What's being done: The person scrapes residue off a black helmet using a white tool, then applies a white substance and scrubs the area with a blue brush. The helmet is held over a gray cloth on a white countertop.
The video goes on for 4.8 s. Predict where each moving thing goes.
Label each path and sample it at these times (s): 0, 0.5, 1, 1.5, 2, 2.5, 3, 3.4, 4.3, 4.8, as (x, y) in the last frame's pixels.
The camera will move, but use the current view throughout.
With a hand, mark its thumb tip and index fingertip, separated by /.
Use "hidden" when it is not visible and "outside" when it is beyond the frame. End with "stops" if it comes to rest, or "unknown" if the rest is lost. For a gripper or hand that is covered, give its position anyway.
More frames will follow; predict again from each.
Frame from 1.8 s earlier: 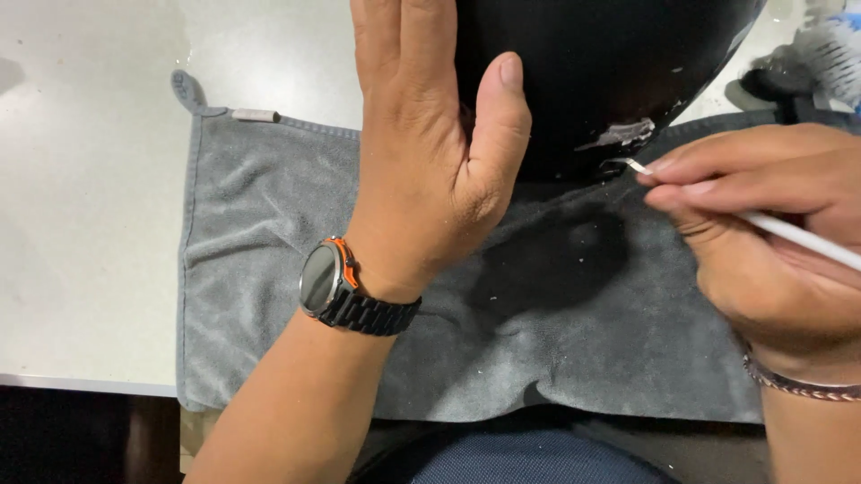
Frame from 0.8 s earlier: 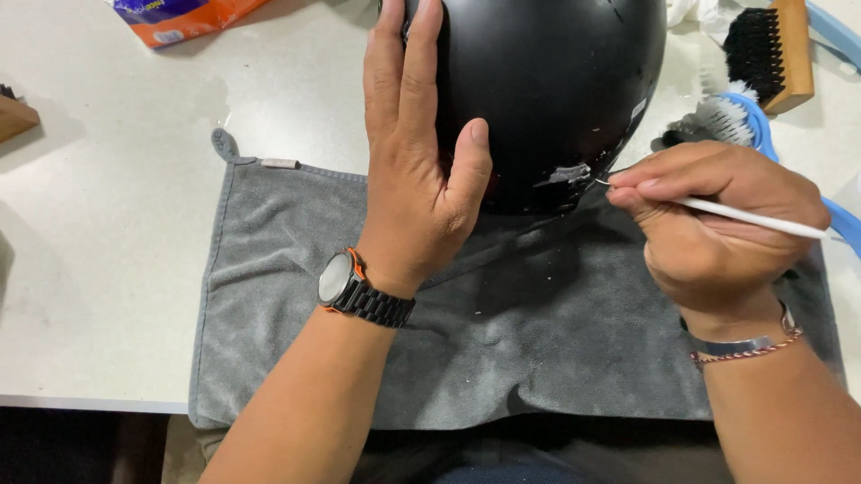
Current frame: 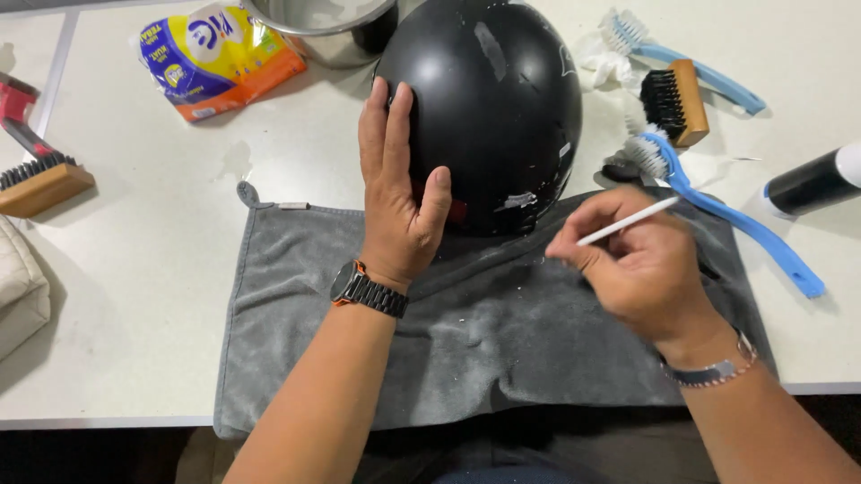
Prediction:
white scraping pick: (627, 222) (620, 264) (647, 254) (637, 260) (630, 272) (630, 276) (633, 271) (619, 253) (662, 228) (683, 130)
gray cloth: (491, 320) (491, 320) (491, 320) (554, 315) (564, 318) (519, 332) (501, 322) (508, 320) stops
left hand: (443, 166)/(405, 94) (442, 186)/(387, 105) (288, 433)/(309, 399) (338, 276)/(350, 267) (521, 209)/(507, 257) (278, 394)/(272, 394) (312, 223)/(299, 241) outside outside (390, 167)/(367, 165)
right hand: (554, 240)/(567, 235) (626, 305)/(614, 279) (634, 299)/(628, 274) (628, 301)/(619, 279) (628, 311)/(622, 292) (628, 312)/(623, 297) (630, 305)/(626, 292) (617, 295)/(609, 267) (639, 269)/(634, 261) (618, 151)/(632, 147)

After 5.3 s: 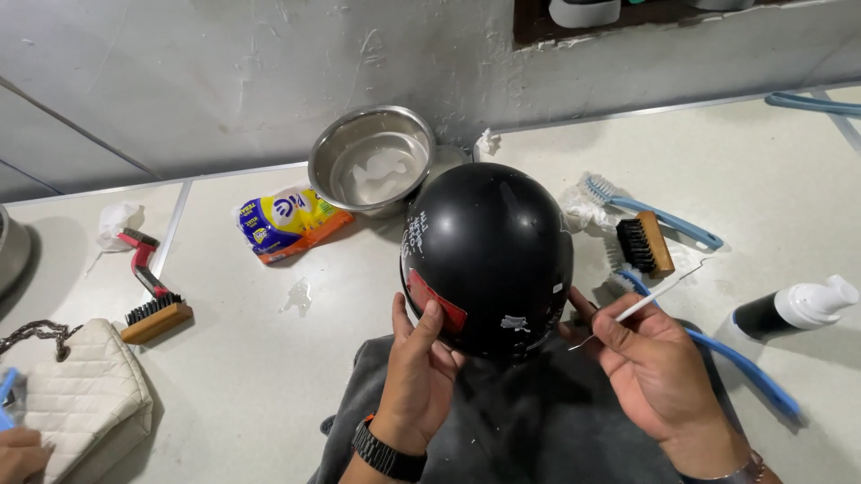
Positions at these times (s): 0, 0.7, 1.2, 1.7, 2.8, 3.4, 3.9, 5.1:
black helmet: (487, 261) (492, 284) (489, 289) (487, 286) (498, 272) (488, 271) (486, 271) (474, 280)
white scraping pick: (643, 302) (606, 358) (581, 384) (585, 371) (590, 371) (581, 388) (578, 384) (576, 377)
left hand: (438, 304)/(411, 282) (406, 319)/(447, 294) (397, 323)/(446, 291) (395, 321)/(443, 289) (419, 318)/(458, 304) (401, 315)/(442, 290) (402, 316)/(444, 290) (391, 319)/(439, 291)
right hand: (602, 316)/(613, 318) (528, 352)/(548, 356) (507, 369)/(529, 370) (512, 353)/(538, 360) (527, 347)/(554, 358) (517, 353)/(544, 366) (512, 345)/(537, 359) (628, 368)/(631, 359)

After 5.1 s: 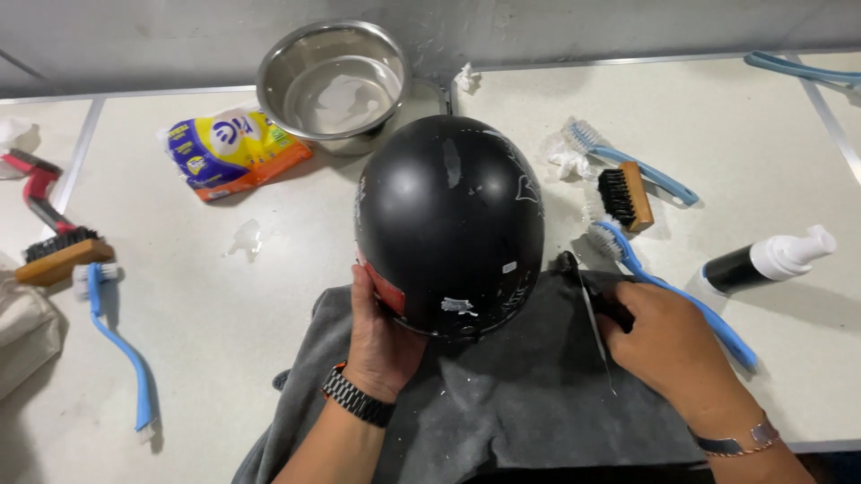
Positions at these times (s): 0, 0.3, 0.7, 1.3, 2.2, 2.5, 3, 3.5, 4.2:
small black brush: (605, 302) (618, 284) (614, 314) (539, 324) (520, 331) (503, 340) (520, 329) (518, 324) (518, 333)
left hand: (358, 262)/(412, 235) (357, 264)/(416, 237) (400, 277)/(430, 251) (394, 275)/(430, 246) (393, 278)/(431, 250) (393, 278)/(429, 247) (388, 282)/(424, 252) (394, 278)/(432, 251) (393, 277)/(432, 251)
right hand: (603, 319)/(605, 311) (631, 310)/(623, 264) (595, 319)/(594, 298) (526, 339)/(536, 337) (530, 329)/(532, 345) (517, 338)/(523, 352) (519, 334)/(525, 352) (522, 325)/(525, 341) (517, 331)/(525, 351)

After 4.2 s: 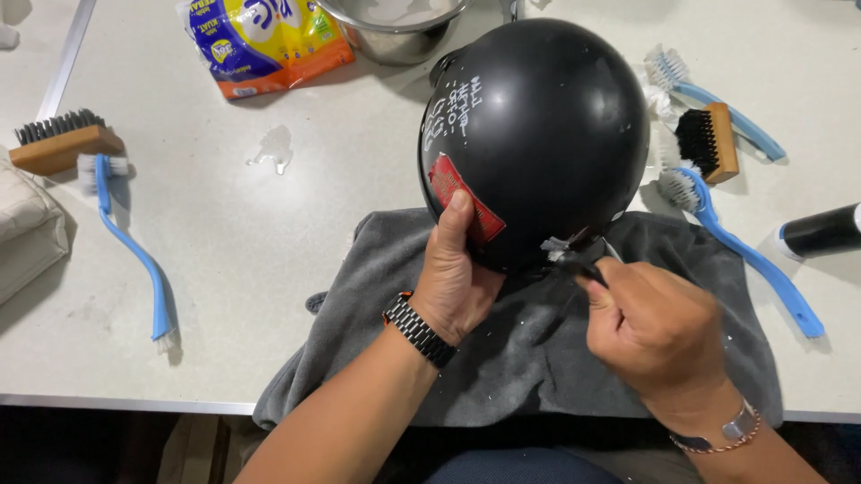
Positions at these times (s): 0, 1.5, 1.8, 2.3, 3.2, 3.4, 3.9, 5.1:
small black brush: (592, 273) (605, 263) (582, 275) (576, 276) (584, 289) (581, 286) (581, 289) (569, 274)
left hand: (463, 195)/(499, 174) (463, 192)/(495, 170) (462, 190)/(495, 168) (461, 194)/(495, 168) (455, 193)/(487, 175) (455, 192)/(487, 176) (454, 189)/(485, 172) (447, 186)/(475, 165)
right hand: (591, 271)/(598, 293) (607, 259)/(616, 280) (602, 266)/(604, 284) (581, 264)/(589, 279) (562, 282)/(570, 284) (562, 281)/(573, 291) (556, 277)/(582, 304) (582, 271)/(583, 271)

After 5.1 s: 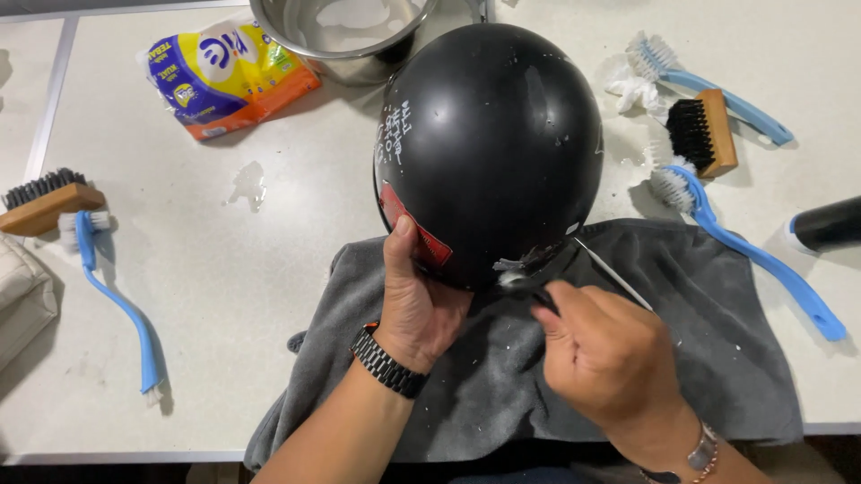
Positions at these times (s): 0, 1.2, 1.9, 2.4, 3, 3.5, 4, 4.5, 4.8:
black helmet: (488, 157) (480, 164) (475, 170) (483, 179) (485, 174) (483, 178) (487, 177) (494, 178) (496, 181)
small black brush: (548, 298) (565, 285) (534, 295) (550, 335) (556, 318) (563, 293) (597, 271) (550, 337) (549, 334)
right hand: (561, 294)/(561, 295) (576, 299)/(589, 330) (546, 308)/(568, 345) (564, 339)/(556, 359) (553, 332)/(549, 331) (562, 314)/(559, 306) (591, 287)/(579, 305) (535, 342)/(533, 335) (534, 345)/(536, 336)

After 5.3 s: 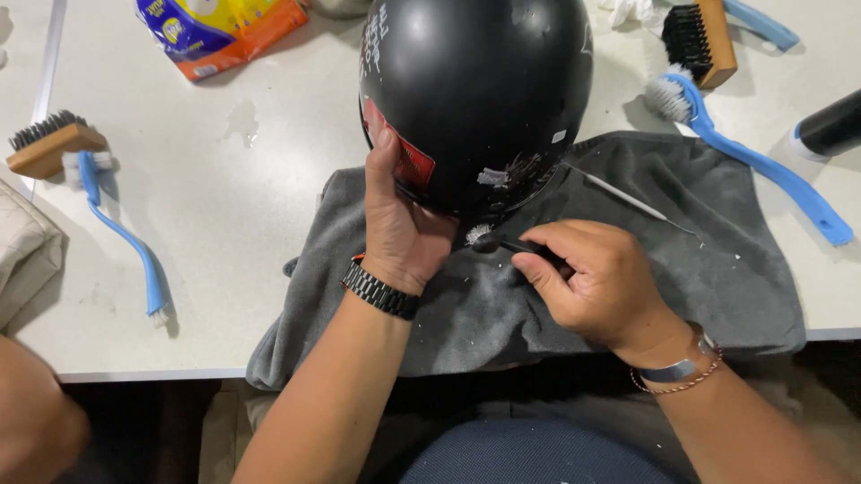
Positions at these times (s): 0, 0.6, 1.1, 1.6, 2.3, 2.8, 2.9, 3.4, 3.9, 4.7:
black helmet: (476, 91) (480, 114) (486, 63) (481, 65) (486, 51) (501, 16) (496, 10) (484, 16) (469, 31) (469, 37)
small black brush: (538, 251) (532, 240) (587, 216) (556, 212) (608, 246) stops
black and white foam pump bottle: (830, 128) (830, 128) (830, 128) (830, 128) (830, 128) outside (759, 128) (593, 137) outside outside
bright blue long-handled brush: (749, 156) (749, 156) (749, 156) (749, 156) (749, 156) (749, 156) (749, 156) (749, 156) (749, 156) (780, 109)
left hand: (377, 114)/(422, 96) (391, 125)/(417, 105) (396, 133)/(410, 111) (392, 135)/(417, 112) (396, 91)/(427, 79) (412, 72)/(445, 55) (408, 70)/(444, 52) (411, 82)/(460, 60) (391, 99)/(434, 80) (394, 101)/(438, 84)
right hand: (517, 250)/(520, 244) (514, 244)/(529, 248) (569, 216)/(567, 202) (578, 206)/(558, 197) (781, 165)/(836, 138) (847, 84)/outside (737, 126)/outside (573, 151)/(580, 25) outside (795, 144)/(779, 136)

